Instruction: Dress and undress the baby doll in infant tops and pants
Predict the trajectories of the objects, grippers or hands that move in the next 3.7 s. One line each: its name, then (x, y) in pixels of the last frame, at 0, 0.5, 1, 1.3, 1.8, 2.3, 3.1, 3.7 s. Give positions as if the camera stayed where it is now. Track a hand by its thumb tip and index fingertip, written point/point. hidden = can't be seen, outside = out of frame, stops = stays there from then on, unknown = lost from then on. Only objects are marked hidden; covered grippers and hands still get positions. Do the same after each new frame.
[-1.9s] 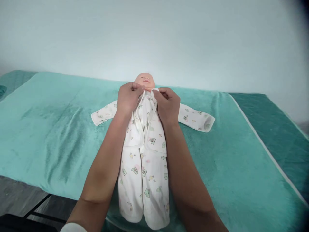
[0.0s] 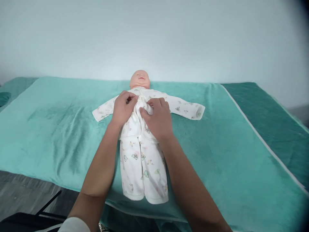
left hand: (136, 97)/(137, 101) (138, 100)/(139, 101) (141, 99)/(142, 100) (141, 100)/(141, 99) (141, 102)/(143, 97) (142, 87)/(143, 91) (141, 92)/(139, 92) (141, 91)/(141, 91)
right hand: (142, 109)/(146, 106) (149, 101)/(149, 102) (147, 102)/(145, 98) (144, 105)/(144, 101) (141, 110)/(142, 102) (148, 92)/(146, 89) (143, 90)/(142, 90) (149, 85)/(146, 85)

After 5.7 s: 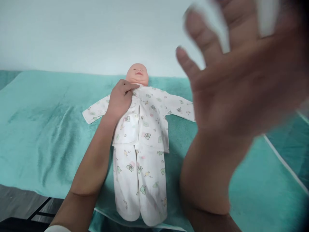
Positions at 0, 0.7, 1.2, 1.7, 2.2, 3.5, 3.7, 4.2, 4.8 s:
left hand: (129, 90)/(139, 87) (131, 96)/(138, 95) (137, 119)/(134, 121) (141, 117)/(138, 117) (139, 117)/(137, 117) (137, 122)/(136, 118) (136, 119)/(136, 118) (136, 118)/(137, 113) (140, 119)/(139, 119)

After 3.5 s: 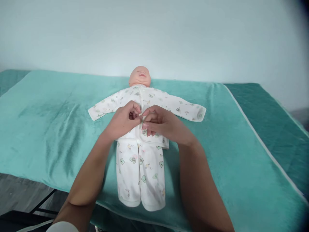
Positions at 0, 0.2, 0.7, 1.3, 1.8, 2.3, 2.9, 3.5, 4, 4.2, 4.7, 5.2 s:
left hand: (140, 118)/(139, 115) (139, 116)/(139, 115) (139, 115)/(140, 111) (143, 116)/(142, 116) (142, 117)/(143, 116) (143, 115)/(142, 118) (142, 116)/(141, 118) (143, 117)/(141, 119) (137, 119)/(140, 113) (137, 119)/(140, 113) (135, 118)/(141, 115) (138, 107)/(143, 106)
right hand: (144, 126)/(145, 120) (183, 207)/(178, 206) unknown

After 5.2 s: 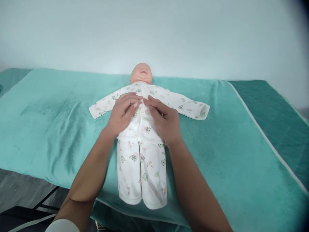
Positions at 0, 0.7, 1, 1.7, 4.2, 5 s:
white printed infant top: (143, 110) (142, 111) (142, 112) (142, 113) (149, 181) (149, 181)
bundle of white and teal baby clothes: hidden hidden hidden hidden (113, 170) (212, 143)
left hand: (138, 104)/(143, 103) (128, 102)/(131, 95) (110, 111)/(107, 98) (88, 115)/(86, 101) (120, 188)/(114, 165) (107, 132)/(111, 124)
right hand: (151, 107)/(143, 103) (156, 103)/(155, 94) (168, 107)/(171, 96) (199, 116)/(204, 108) outside/(144, 167) (216, 139)/(239, 127)

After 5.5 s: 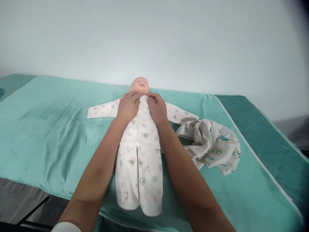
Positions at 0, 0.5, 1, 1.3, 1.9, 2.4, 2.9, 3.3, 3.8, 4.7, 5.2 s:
white printed infant top: (142, 119) (142, 117) (141, 116) (142, 117) (140, 117) (146, 116) (146, 115) (149, 117) (146, 118) (145, 118) (144, 114)
left hand: (136, 99)/(144, 95) (137, 100)/(141, 97) (136, 101)/(144, 99) (138, 106)/(144, 105) (139, 108)/(144, 107) (137, 109)/(143, 109) (143, 117)/(144, 120) (144, 120)/(144, 121) (122, 105)/(118, 107) (124, 101)/(126, 98) (115, 103)/(120, 98)
right hand: (149, 100)/(147, 96) (144, 97)/(145, 97) (148, 92)/(150, 96) (145, 100)/(145, 103) (145, 111)/(147, 107) (144, 109)/(145, 109) (155, 103)/(156, 108) (146, 115)/(145, 114) (164, 107)/(164, 109) (172, 115)/(176, 108) (167, 102)/(162, 97)

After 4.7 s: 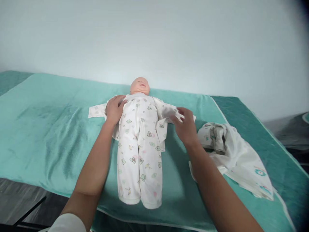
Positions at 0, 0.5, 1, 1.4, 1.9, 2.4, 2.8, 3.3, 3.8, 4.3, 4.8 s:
white printed infant top: (147, 117) (145, 116) (145, 119) (145, 118) (138, 117) (135, 117) (129, 120) (126, 121) (135, 118) (154, 116) (157, 119)
baby doll: (140, 116) (140, 116) (140, 116) (140, 116) (141, 117) (143, 117) (151, 118) (150, 117) (145, 117) (150, 115) (146, 117)
left hand: (125, 101)/(126, 98) (116, 102)/(121, 97) (118, 108)/(123, 98) (116, 109)/(121, 99) (113, 109)/(118, 99) (109, 109)/(112, 99) (108, 110)/(106, 98) (113, 109)/(105, 97) (112, 108)/(113, 101) (158, 102)/(162, 100) (162, 110)/(162, 108)
right hand: (171, 115)/(175, 108) (166, 103)/(161, 97) (161, 108)/(153, 100) (164, 101)/(157, 94) (132, 105)/(130, 101) (119, 108)/(122, 104) (130, 100)/(132, 98) (127, 100)/(127, 98) (144, 91)/(137, 88) (164, 105)/(163, 99) (175, 108)/(173, 104)

